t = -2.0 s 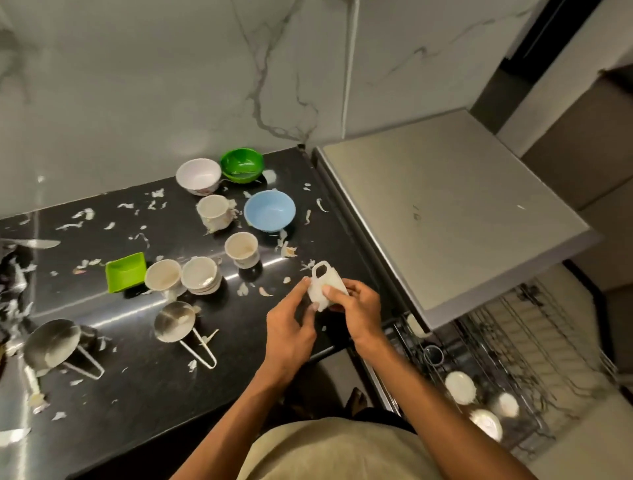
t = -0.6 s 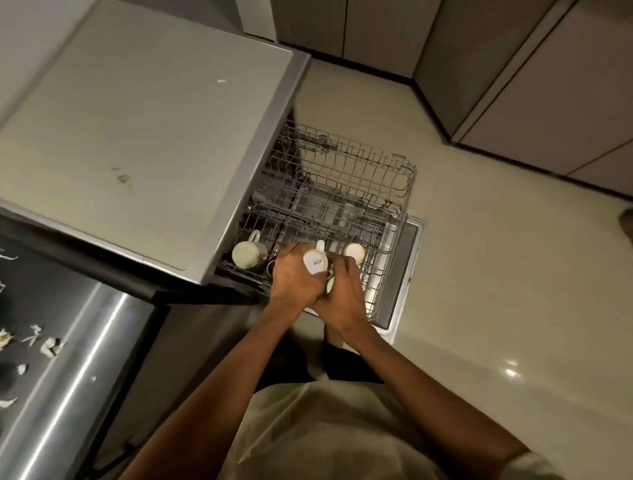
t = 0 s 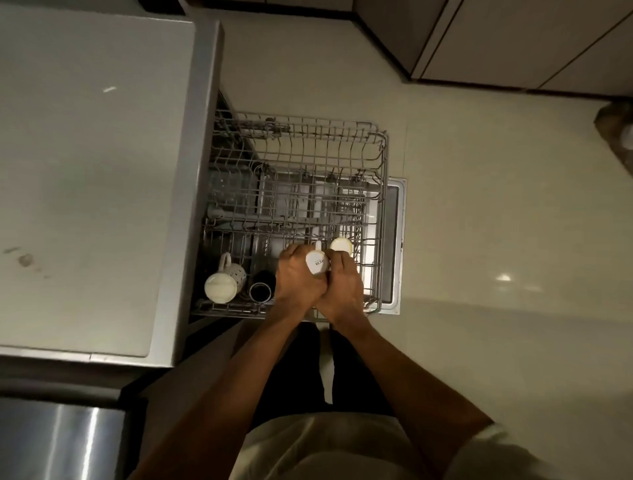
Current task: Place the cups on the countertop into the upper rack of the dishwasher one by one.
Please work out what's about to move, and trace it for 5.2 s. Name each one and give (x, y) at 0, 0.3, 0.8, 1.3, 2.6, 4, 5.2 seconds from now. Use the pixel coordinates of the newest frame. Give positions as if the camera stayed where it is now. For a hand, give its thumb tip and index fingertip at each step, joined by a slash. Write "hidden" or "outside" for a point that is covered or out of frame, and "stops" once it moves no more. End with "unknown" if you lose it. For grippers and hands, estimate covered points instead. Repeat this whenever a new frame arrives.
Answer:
small white cup with handle: (316, 261) (315, 253) (312, 247) stops
left hand: (323, 270)/(317, 255) (308, 266)/(313, 242) (304, 259)/(310, 236) (304, 257)/(312, 241) (305, 260)/(307, 241) (309, 260)/(315, 243) (319, 257)/(307, 245)
right hand: (307, 284)/(329, 254) (309, 266)/(326, 243) (305, 259)/(321, 242) (307, 262)/(324, 249) (308, 266)/(321, 250) (321, 260)/(330, 244) (328, 258)/(344, 237)

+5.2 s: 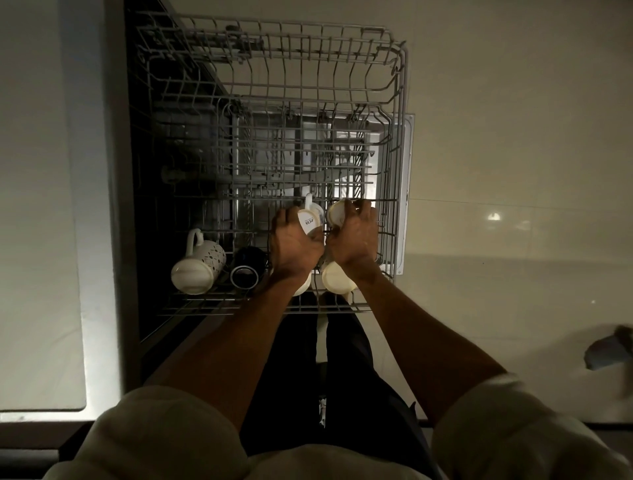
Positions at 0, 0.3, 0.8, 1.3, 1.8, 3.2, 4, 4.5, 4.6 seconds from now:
left hand: (317, 230)/(299, 213) (314, 228)/(295, 210) (316, 222)/(302, 212) (311, 226)/(297, 205) (314, 227)/(300, 208) (67, 389)/outside outside outside outside
right hand: (327, 229)/(347, 201) (331, 230)/(348, 200) (332, 231)/(344, 202) (329, 229)/(345, 205) (328, 231)/(345, 204) (114, 356)/(39, 301) outside outside outside

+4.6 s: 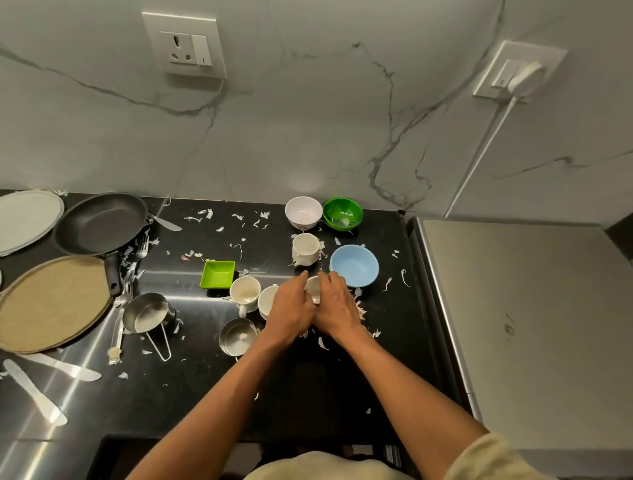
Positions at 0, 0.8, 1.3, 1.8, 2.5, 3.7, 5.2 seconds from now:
white cup with blue flower print: (314, 289) (411, 338) (511, 450) outside outside outside outside
left hand: (305, 293)/(304, 274) (405, 332)/(407, 318) outside/(531, 444) outside outside outside outside
right hand: (308, 297)/(319, 275) (405, 356)/(434, 335) outside/(552, 465) outside outside outside outside

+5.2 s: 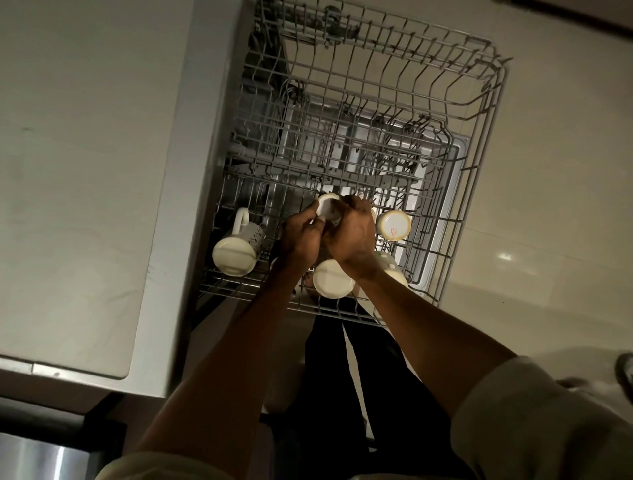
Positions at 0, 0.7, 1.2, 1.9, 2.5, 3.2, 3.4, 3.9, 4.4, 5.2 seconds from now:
white cup with patterned rim: outside outside outside outside outside outside outside outside outside (182, 327)
left hand: (320, 220)/(321, 205) (318, 227)/(319, 207) (319, 227)/(326, 206) (306, 270)/(300, 233) (144, 420)/(86, 341) outside outside outside outside outside/(42, 453)
right hand: (328, 224)/(334, 204) (325, 228)/(336, 209) (330, 231)/(334, 218) (301, 297)/(316, 245) (172, 400)/(129, 316) outside outside outside outside outside/(92, 420)

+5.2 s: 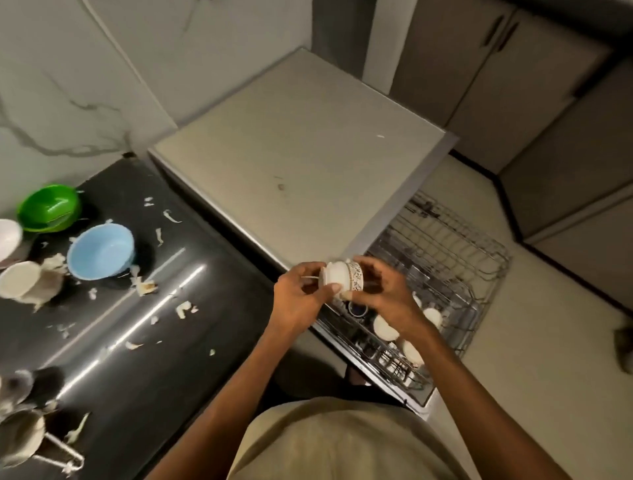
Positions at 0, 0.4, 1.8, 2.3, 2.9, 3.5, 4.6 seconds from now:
white cup with patterned rim: (342, 278) (400, 295) (377, 279) stops
left hand: (337, 287)/(323, 270) (421, 305)/(412, 284) (387, 281)/(385, 269) (383, 281)/(381, 268) (380, 284)/(376, 272) (376, 285)/(372, 271) (398, 286)/(398, 264)
right hand: (346, 299)/(353, 264) (407, 319)/(418, 282) (383, 297)/(393, 286) (386, 306)/(394, 290) (387, 302)/(396, 289) (387, 302)/(396, 289) (401, 291)/(409, 265)

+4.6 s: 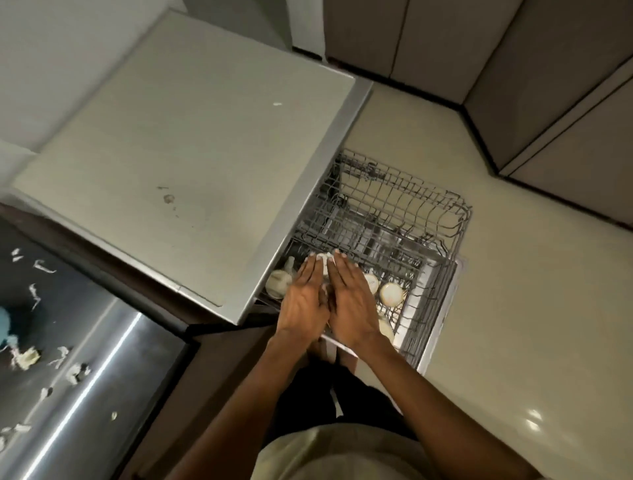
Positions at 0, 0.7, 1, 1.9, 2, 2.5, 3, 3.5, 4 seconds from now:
white cup with orange print: hidden outside outside outside outside outside (11, 370) (222, 330) (325, 304)
left hand: (320, 286)/(318, 257) (99, 366)/(59, 342) outside outside outside outside outside (214, 362)/(190, 327) (346, 316)/(319, 293)
right hand: (327, 288)/(332, 255) (105, 354)/(93, 319) outside outside outside outside outside (228, 368)/(221, 316) (332, 340)/(331, 287)

